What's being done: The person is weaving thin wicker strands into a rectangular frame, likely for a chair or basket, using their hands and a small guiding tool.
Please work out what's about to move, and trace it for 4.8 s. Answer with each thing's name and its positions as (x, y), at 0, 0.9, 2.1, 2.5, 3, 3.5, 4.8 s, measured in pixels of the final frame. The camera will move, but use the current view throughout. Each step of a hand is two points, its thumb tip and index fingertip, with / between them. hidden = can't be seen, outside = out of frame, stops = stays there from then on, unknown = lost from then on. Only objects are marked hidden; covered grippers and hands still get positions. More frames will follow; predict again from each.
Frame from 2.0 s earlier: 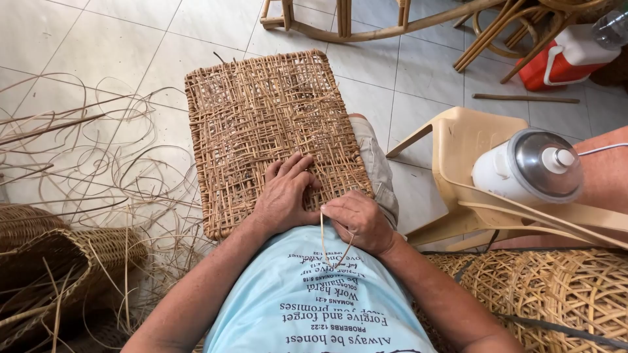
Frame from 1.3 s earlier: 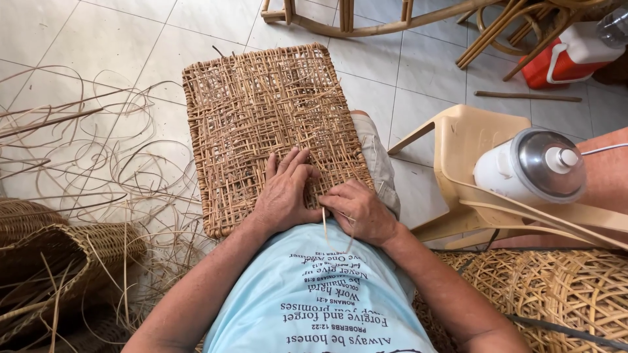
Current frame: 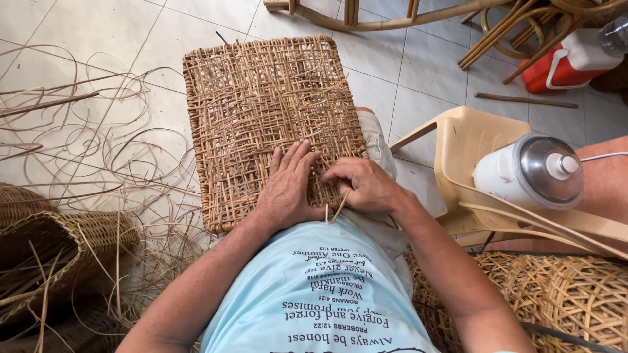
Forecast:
rectangular woven wicker panel: (273, 129) (273, 128) (273, 130) (277, 130) (276, 128) (278, 117) (292, 117)
thin wicker strand: (338, 209) (339, 234) (322, 219) (325, 141) (317, 129) (317, 129) (329, 150)
left hand: (331, 211)/(317, 154) (326, 210)/(319, 175) (330, 215)/(318, 168) (332, 216)/(317, 153) (333, 214)/(321, 152) (331, 203)/(321, 145) (329, 204)/(324, 118)
right hand: (337, 185)/(326, 185) (331, 200)/(329, 204) (317, 176)/(326, 179) (326, 101)/(331, 111) (357, 119)/(370, 109) (342, 103)/(349, 97) (324, 141)/(329, 146)

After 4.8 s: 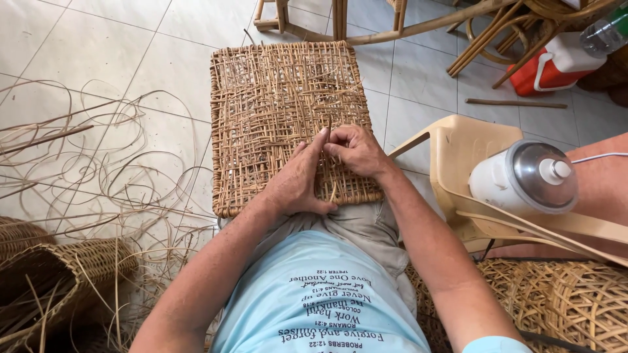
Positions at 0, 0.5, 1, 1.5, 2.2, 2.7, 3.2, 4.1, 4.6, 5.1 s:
thin wicker strand: (331, 157) (331, 154) (336, 153) (347, 89) (330, 105) (310, 108) (317, 119) (312, 121) (324, 85) (317, 83)
left hand: (333, 210)/(323, 127) (332, 208)/(318, 180) (332, 204)/(320, 180) (334, 206)/(321, 184) (333, 204)/(317, 182) (334, 207)/(320, 172) (335, 207)/(321, 174) (311, 102)/(303, 95) (317, 101)/(314, 102) (317, 91)/(313, 91)
right hand: (324, 149)/(330, 154) (330, 143)/(337, 153) (337, 133)/(338, 144) (350, 70)/(352, 82) (329, 60)/(331, 48) (345, 161)/(336, 152) (351, 164)/(345, 157) (350, 162)/(342, 159) (345, 160)/(340, 151) (330, 182)/(324, 155)

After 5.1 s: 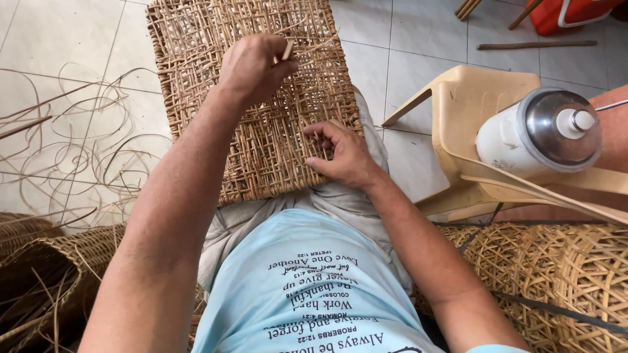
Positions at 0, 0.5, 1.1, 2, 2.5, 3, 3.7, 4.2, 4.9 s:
thin wicker strand: (289, 53) (285, 56) (304, 47) (314, 146) (327, 165) (348, 141) (320, 139) (326, 150) (336, 126)
left hand: (293, 62)/(289, 63) (292, 68)/(284, 72) (311, 46)/(310, 49) (298, 115)/(295, 96) (299, 114)/(303, 106) (306, 160)/(299, 149) (308, 163)/(305, 135) (316, 181)/(304, 125) (317, 180)/(299, 141)
right hand: (312, 163)/(305, 134) (310, 162)/(304, 128) (324, 112)/(302, 115) (302, 141)/(307, 126) (307, 137)/(308, 128) (337, 113)/(324, 119) (319, 132)/(312, 128) (318, 116)/(302, 109) (329, 120)/(321, 117)

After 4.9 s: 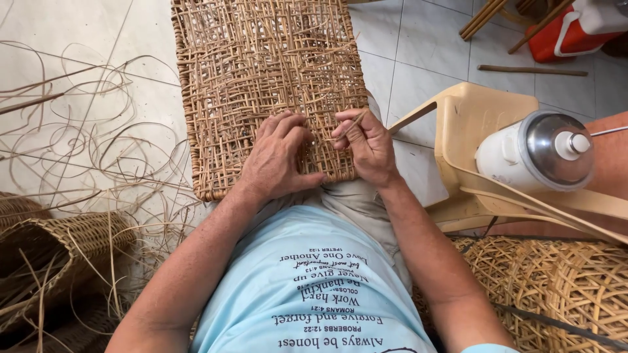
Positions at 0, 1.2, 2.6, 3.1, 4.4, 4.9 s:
thin wicker strand: (351, 127) (357, 149) (354, 129) (361, 116) (323, 183) (318, 184)
left hand: (325, 180)/(311, 139) (327, 192)/(319, 144) (333, 182)/(309, 125) (331, 187)/(314, 139) (334, 178)/(319, 133) (329, 179)/(313, 132)
right hand: (345, 121)/(337, 117) (348, 125)/(338, 119) (346, 118)/(339, 112) (358, 111)/(348, 107) (340, 166)/(326, 161) (333, 177)/(322, 172)

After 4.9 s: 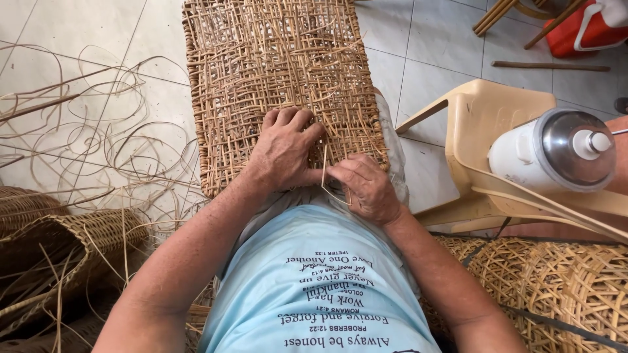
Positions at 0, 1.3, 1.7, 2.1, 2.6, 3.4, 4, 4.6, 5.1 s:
thin wicker strand: (324, 182) (325, 182) (323, 182) (325, 182) (327, 183) (327, 181) (325, 172) (323, 168) (333, 127)
left hand: (335, 178)/(319, 130) (339, 179)/(321, 135) (338, 178)/(316, 139) (332, 180)/(315, 138) (331, 181)/(312, 141) (327, 172)/(311, 136) (333, 180)/(320, 141) (315, 149)/(321, 140) (324, 134)/(317, 136)
right hand: (338, 175)/(328, 170) (338, 171)/(327, 170) (337, 175)/(327, 174) (336, 177)/(327, 177) (336, 179)/(328, 178) (337, 175)/(332, 181) (341, 157)/(329, 158) (338, 155)/(329, 157) (332, 150)/(329, 133)

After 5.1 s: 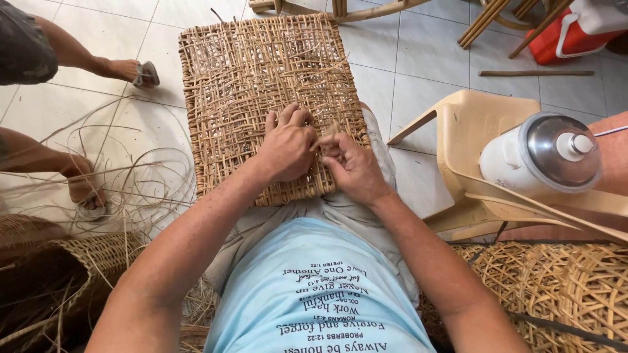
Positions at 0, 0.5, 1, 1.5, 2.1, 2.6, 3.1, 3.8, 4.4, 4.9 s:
thin wicker strand: (325, 137) (322, 145) (324, 130) (326, 121) (330, 142) (332, 141) (325, 148) (296, 104) (320, 136) (307, 131)
left hand: (317, 144)/(310, 147) (314, 148)/(307, 144) (308, 143)/(305, 140) (292, 108)/(291, 106) (307, 157)/(308, 141) (311, 141)/(309, 138) (312, 141)/(306, 140) (284, 25)/(282, 46) (309, 126)/(300, 125) (302, 102)/(301, 105)
right hand: (325, 160)/(320, 143) (318, 157)/(313, 146) (315, 153)/(317, 156) (317, 162)/(318, 165) (319, 169)/(319, 167) (321, 166)/(321, 165) (317, 167)/(320, 167) (317, 165)/(328, 176) (317, 157)/(323, 130) (319, 157)/(311, 150)

